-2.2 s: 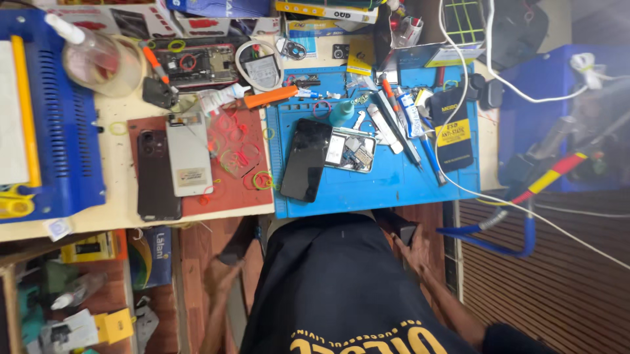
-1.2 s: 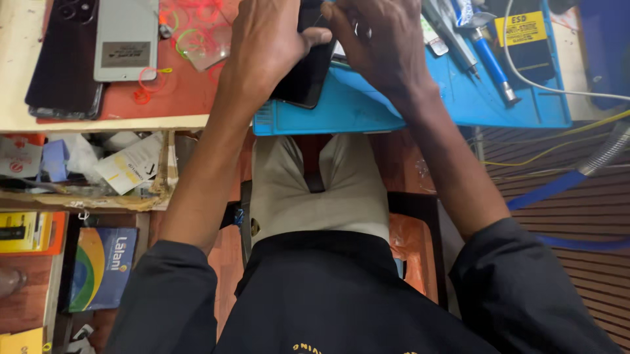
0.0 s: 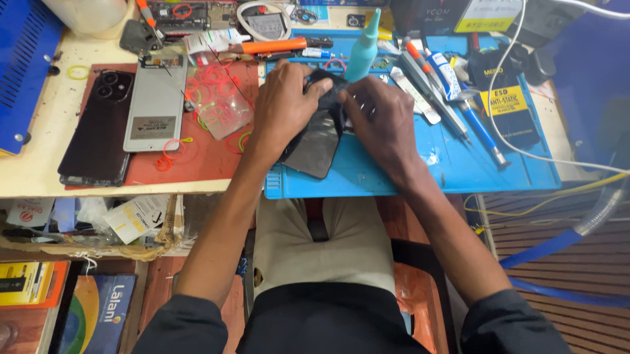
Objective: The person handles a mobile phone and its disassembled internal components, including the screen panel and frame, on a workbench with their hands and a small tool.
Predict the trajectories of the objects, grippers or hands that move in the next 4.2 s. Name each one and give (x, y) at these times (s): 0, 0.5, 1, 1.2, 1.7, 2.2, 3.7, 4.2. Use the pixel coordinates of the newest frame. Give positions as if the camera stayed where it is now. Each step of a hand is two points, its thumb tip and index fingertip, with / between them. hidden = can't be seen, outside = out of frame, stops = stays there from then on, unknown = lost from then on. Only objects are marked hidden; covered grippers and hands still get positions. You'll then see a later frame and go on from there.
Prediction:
black phone with cracked screen: (319, 128) (319, 140) (324, 148) (322, 148) (319, 141) (324, 143) stops
left hand: (328, 84)/(309, 77) (333, 94)/(331, 83) (332, 88)/(336, 81) (320, 87)/(326, 80) (295, 87)/(301, 80) (302, 83)/(309, 87) (297, 91)/(309, 95) (298, 95)/(311, 94)
right hand: (342, 96)/(350, 96) (347, 116)/(354, 114) (348, 111)/(355, 109) (351, 110)/(359, 104) (359, 107)/(356, 83) (355, 112)/(355, 86) (355, 119)/(355, 87) (355, 119)/(356, 89)

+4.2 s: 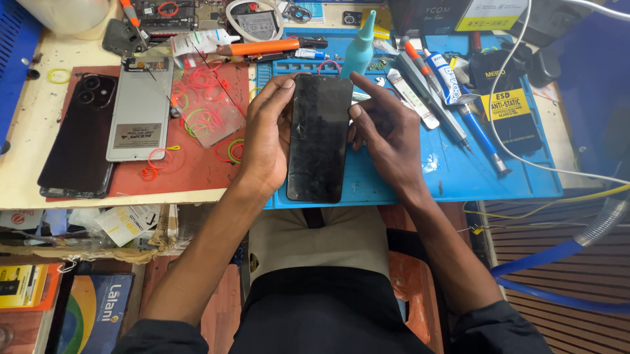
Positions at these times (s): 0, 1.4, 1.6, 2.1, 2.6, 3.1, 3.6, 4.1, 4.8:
black phone with cracked screen: (319, 139) (322, 140) (321, 141) (318, 140) (320, 140) (315, 141) (309, 144) (398, 155) (375, 161)
black and yellow ESD anti-static sheet: (506, 104) (506, 104) (506, 104) (506, 104) (506, 104) (506, 104) (506, 104) (527, 93) (571, 41)
left hand: (288, 83)/(303, 81) (293, 92)/(310, 77) (293, 92)/(310, 77) (287, 90)/(306, 76) (290, 93)/(306, 74) (299, 96)/(323, 80) (264, 74)/(318, 73) (390, 74)/(437, 91) (364, 74)/(413, 93)
right hand: (352, 110)/(353, 76) (354, 110)/(353, 82) (353, 110)/(352, 81) (353, 112)/(352, 81) (353, 112)/(352, 81) (345, 121)/(348, 86) (416, 97)/(421, 83) (544, 91)/(561, 71) (608, 67)/outside

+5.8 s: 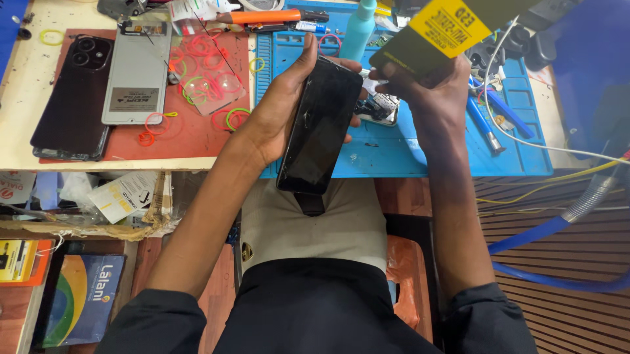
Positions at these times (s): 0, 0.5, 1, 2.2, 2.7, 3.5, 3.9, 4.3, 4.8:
black phone with cracked screen: (320, 126) (320, 128) (317, 128) (313, 137) (312, 134) (315, 134) (321, 131) stops
black and yellow ESD anti-static sheet: (451, 27) (423, 20) (413, 22) (395, 51) (410, 31) (416, 23) (419, 19) (419, 22) (411, 26)
left hand: (307, 30)/(359, 70) (301, 33)/(357, 71) (299, 32)/(354, 73) (302, 44)/(347, 81) (301, 41)/(347, 80) (298, 42)/(353, 77) (297, 35)/(358, 70) (296, 38)/(358, 71) (294, 38)/(355, 66)
right hand: (390, 65)/(393, 48) (377, 76)/(383, 58) (370, 81)/(379, 59) (357, 87)/(364, 69) (362, 87)/(365, 75) (364, 82)/(366, 79) (366, 76)/(370, 70) (364, 76)/(367, 72) (361, 79)/(364, 75)

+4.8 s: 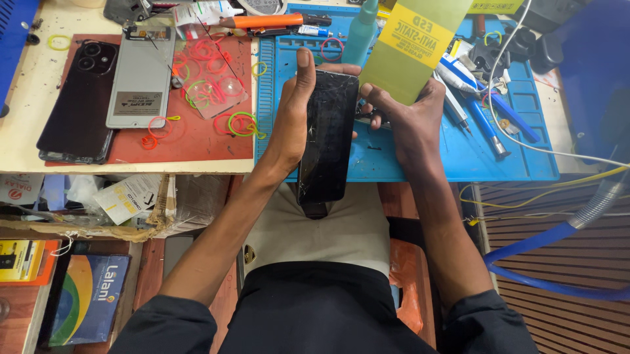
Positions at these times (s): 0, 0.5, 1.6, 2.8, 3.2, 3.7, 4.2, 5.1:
black phone with cracked screen: (328, 137) (327, 135) (323, 140) (317, 138) (314, 134) (310, 131) (304, 129) (312, 131)
black and yellow ESD anti-static sheet: (416, 34) (414, 39) (408, 41) (390, 47) (386, 51) (379, 56) (371, 63) (386, 44)
left hand: (299, 47)/(359, 73) (290, 52)/(354, 63) (279, 45)/(357, 62) (257, 53)/(337, 61) (247, 55)/(323, 57) (233, 58)/(312, 55) (227, 63)/(301, 51) (244, 59)/(306, 64)
right hand: (365, 86)/(368, 82) (366, 91)/(366, 84) (355, 93)/(359, 83) (346, 106)/(349, 89) (345, 111)/(350, 98) (341, 117)/(348, 109) (342, 128)/(348, 113) (340, 103)/(345, 96)

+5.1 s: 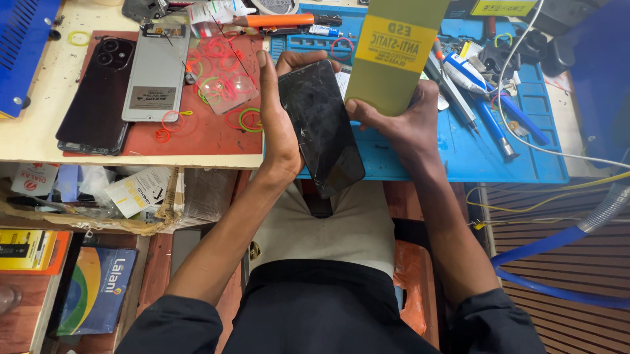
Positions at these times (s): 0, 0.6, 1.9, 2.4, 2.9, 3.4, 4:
black phone with cracked screen: (321, 128) (328, 136) (353, 113) (358, 115) (370, 108) (368, 98) (366, 97)
black and yellow ESD anti-static sheet: (396, 43) (416, 20) (493, 1) outside outside (530, 6) (524, 10)
left hand: (258, 56)/(317, 62) (275, 54)/(343, 70) (393, 71)/(372, 39) (403, 69)/(372, 37) (410, 97)/(382, 36) (400, 75)/(378, 40) (394, 77)/(371, 43)
right hand: (350, 100)/(354, 94) (360, 78)/(363, 71) (403, 61)/(412, 48) (405, 58)/(413, 48) (405, 57)/(418, 44) (402, 59)/(413, 45) (396, 59)/(410, 47)

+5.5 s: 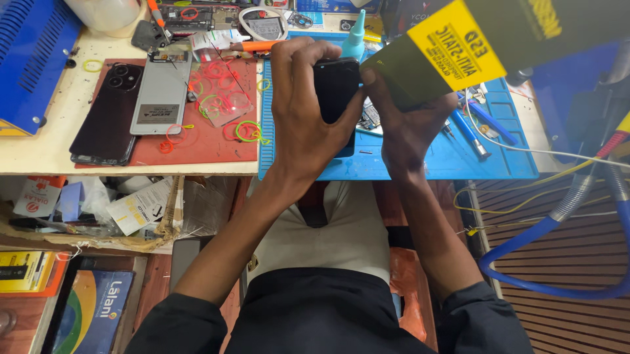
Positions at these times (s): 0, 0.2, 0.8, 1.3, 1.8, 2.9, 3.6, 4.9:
black phone with cracked screen: (337, 104) (338, 103) (346, 98) (351, 99) (353, 98) (346, 111) (343, 108) (331, 109)
black and yellow ESD anti-static sheet: (457, 45) (460, 43) (458, 60) (469, 81) (410, 132) (467, 45) (460, 56) (426, 63)
left hand: (365, 86)/(331, 57) (366, 88)/(332, 58) (376, 81)/(344, 61) (375, 88)/(349, 63) (379, 81)/(351, 66) (374, 101)/(355, 77) (378, 95)/(349, 78) (355, 78)/(337, 63)
right hand: (367, 74)/(380, 62) (368, 70)/(382, 62) (373, 74)/(394, 61) (380, 79)/(395, 69) (378, 89)/(391, 71) (383, 89)/(395, 70) (378, 93)/(393, 76) (357, 103)/(369, 84)

